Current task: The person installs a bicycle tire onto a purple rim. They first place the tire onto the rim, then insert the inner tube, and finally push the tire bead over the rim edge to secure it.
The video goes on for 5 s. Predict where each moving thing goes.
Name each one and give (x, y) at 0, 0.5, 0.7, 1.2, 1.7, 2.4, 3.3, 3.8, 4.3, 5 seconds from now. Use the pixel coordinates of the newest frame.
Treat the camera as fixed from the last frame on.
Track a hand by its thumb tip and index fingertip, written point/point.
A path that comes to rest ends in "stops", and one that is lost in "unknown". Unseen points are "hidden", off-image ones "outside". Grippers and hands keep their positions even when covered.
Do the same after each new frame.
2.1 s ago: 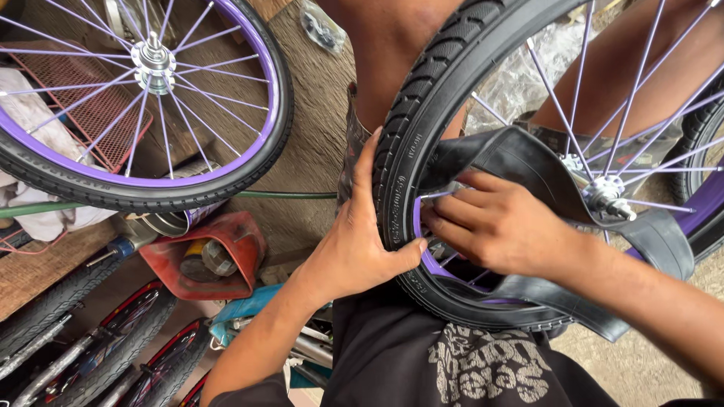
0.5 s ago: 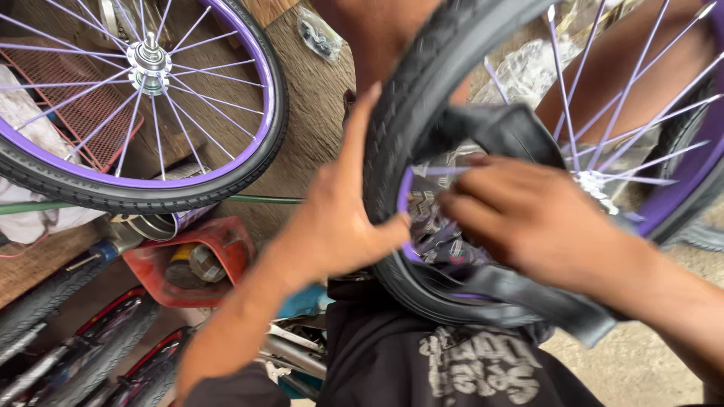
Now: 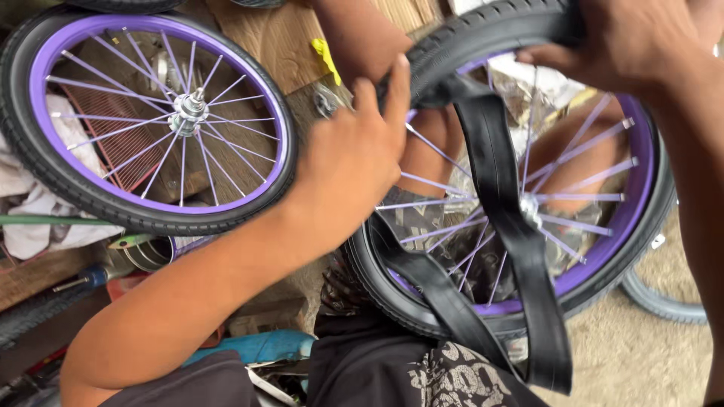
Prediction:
purple spoked wheel with black tire: (515, 187) (464, 206) (448, 217) (444, 207) (449, 200) (445, 202) (458, 198) (496, 183) (504, 189) (513, 190)
black rubber inner tube: (509, 220) (423, 213) (423, 208) (429, 193) (429, 190) (434, 184) (457, 213) (502, 235) (495, 209) (568, 212)

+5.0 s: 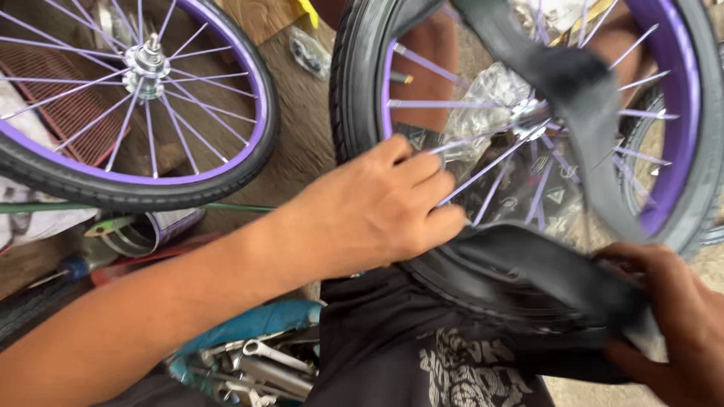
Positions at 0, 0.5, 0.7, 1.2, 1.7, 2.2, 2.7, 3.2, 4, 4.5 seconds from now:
purple spoked wheel with black tire: (526, 119) (512, 97) (512, 108) (508, 119) (512, 116) (508, 125) (506, 135) (508, 137) (510, 95) (508, 99)
black rubber inner tube: (588, 136) (558, 106) (567, 113) (558, 133) (565, 131) (559, 136) (560, 146) (564, 148) (594, 115) (590, 93)
left hand: (420, 217)/(409, 218) (383, 193)/(405, 168) (410, 218)/(429, 178) (406, 229)/(400, 219) (412, 238)/(413, 229) (398, 223)/(395, 214) (418, 260)/(422, 240) (418, 257)/(405, 254) (394, 277)/(424, 192) (435, 263)/(448, 212)
right hand: (600, 321)/(600, 247) (597, 238)/(614, 176) (496, 251)/(515, 187) (437, 259)/(434, 232) (438, 243)/(450, 228) (410, 294)/(433, 228) (425, 312)/(442, 273) (413, 299)/(433, 258) (496, 243)/(512, 206) (547, 215)/(535, 202)

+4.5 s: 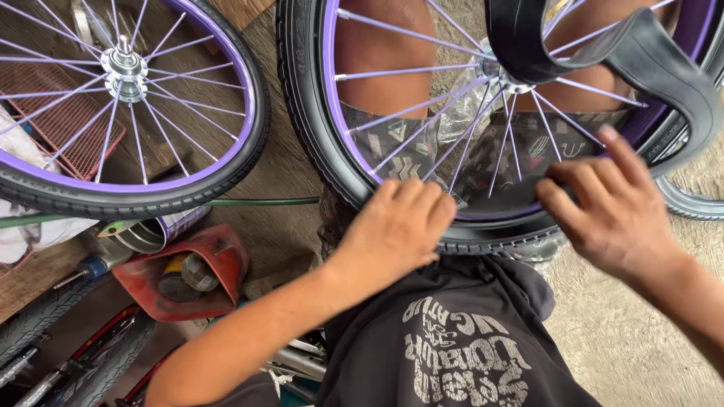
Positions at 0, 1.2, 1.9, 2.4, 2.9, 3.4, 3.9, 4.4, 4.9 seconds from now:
purple spoked wheel with black tire: (503, 70) (493, 102) (496, 94) (493, 94) (490, 89) (457, 43) (458, 43) (467, 52) (466, 60)
black rubber inner tube: (600, 57) (592, 105) (601, 96) (593, 105) (594, 105) (544, 87) (559, 82) (544, 86) (552, 97)
left hand: (431, 253)/(440, 200) (433, 246)/(430, 248) (417, 235)/(410, 234) (414, 243)/(406, 242) (394, 239)/(385, 241) (273, 121)/(283, 113) (476, 239)/(466, 188) (463, 221)/(463, 208) (479, 252)/(469, 220)
right hand: (552, 197)/(538, 184) (457, 292)/(484, 231) (469, 281)/(472, 239) (460, 291)/(469, 245) (475, 293)/(473, 237) (540, 257)/(522, 191) (515, 212)/(510, 188) (504, 206)/(517, 189) (509, 218)/(518, 197)

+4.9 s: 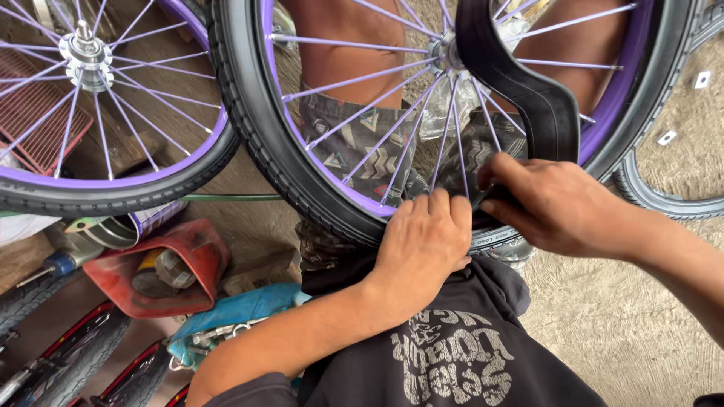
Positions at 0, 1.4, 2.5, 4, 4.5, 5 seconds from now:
purple spoked wheel with black tire: (450, 57) (442, 64) (446, 45) (455, 55) (467, 58) (476, 64)
black rubber inner tube: (532, 96) (520, 97) (470, 45) (503, 49) (517, 44) (537, 43)
left hand: (459, 247)/(450, 216) (431, 253)/(439, 233) (367, 217)/(371, 207) (311, 176)/(301, 172) (377, 256)/(382, 179) (465, 231)/(454, 188)
right hand: (488, 215)/(497, 194) (475, 268)/(465, 222) (479, 240)/(470, 196) (405, 276)/(419, 230) (433, 261)/(429, 188) (469, 226)/(516, 144)

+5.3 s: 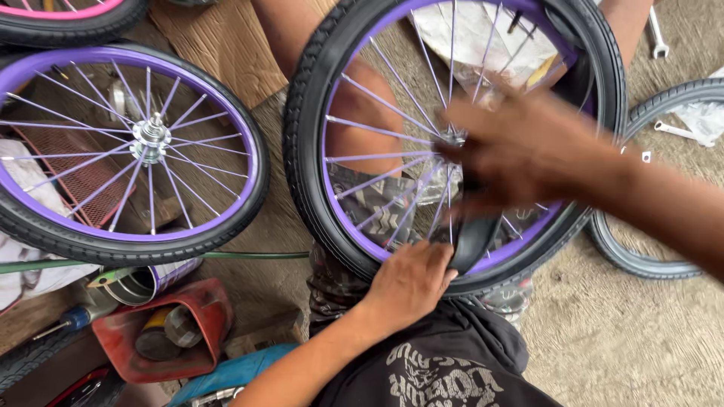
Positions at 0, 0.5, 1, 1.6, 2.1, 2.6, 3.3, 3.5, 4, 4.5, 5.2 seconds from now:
purple spoked wheel with black tire: (455, 138) (456, 137) (457, 145) (446, 162) (441, 156) (449, 165) (448, 183) (448, 180) (450, 179) (449, 183) (448, 177)
black rubber inner tube: (481, 220) (486, 160) (567, 209) (568, 208) (563, 216) (564, 212) (551, 234) (550, 236) (548, 229) (541, 234) (538, 231)
left hand: (453, 276)/(449, 251) (477, 257)/(464, 212) (478, 303)/(472, 245) (453, 293)/(456, 282) (431, 319)/(455, 293) (428, 304)/(433, 284) (416, 327)/(421, 320) (410, 331)/(423, 317) (421, 321)/(432, 302) (423, 325)/(425, 312) (414, 313)/(417, 296)
right hand: (452, 215)/(456, 149) (502, 146)/(485, 107) (588, 221)/(561, 178) (523, 289)/(507, 268) (513, 327)/(510, 288) (487, 289)/(488, 275) (461, 316)/(457, 291) (457, 344)/(453, 291) (447, 344)/(454, 302) (447, 352)/(451, 322) (437, 332)/(440, 308)

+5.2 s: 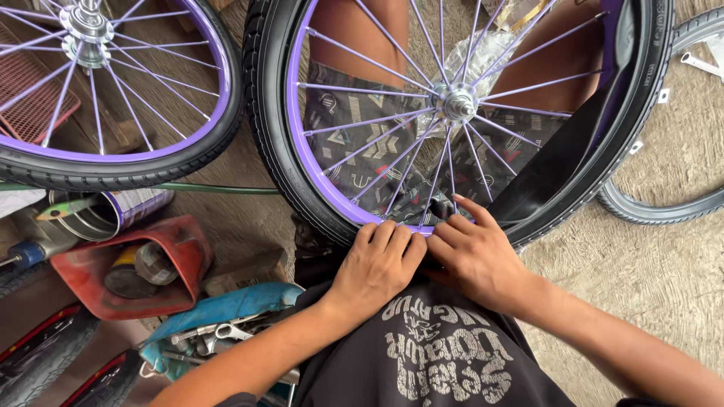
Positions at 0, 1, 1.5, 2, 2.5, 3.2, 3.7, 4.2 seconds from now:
purple spoked wheel with black tire: (457, 99) (459, 69) (459, 74) (455, 110) (450, 109) (454, 108) (464, 125) (458, 116)
black rubber inner tube: (554, 164) (480, 229) (492, 207) (503, 215) (538, 189) (553, 185) (566, 214) (548, 200)
left hand: (409, 251)/(414, 233) (348, 229)/(340, 233) (356, 253)/(369, 181) (423, 256)/(427, 241) (420, 271)/(432, 230) (437, 253)/(436, 247) (429, 274)/(434, 263) (401, 246)/(405, 229)
right hand: (431, 271)/(436, 247) (503, 254)/(524, 229) (512, 223)/(513, 184) (482, 220)/(495, 211) (469, 279)/(480, 214) (464, 270)/(489, 244) (456, 294)/(473, 268) (458, 282)/(444, 240)

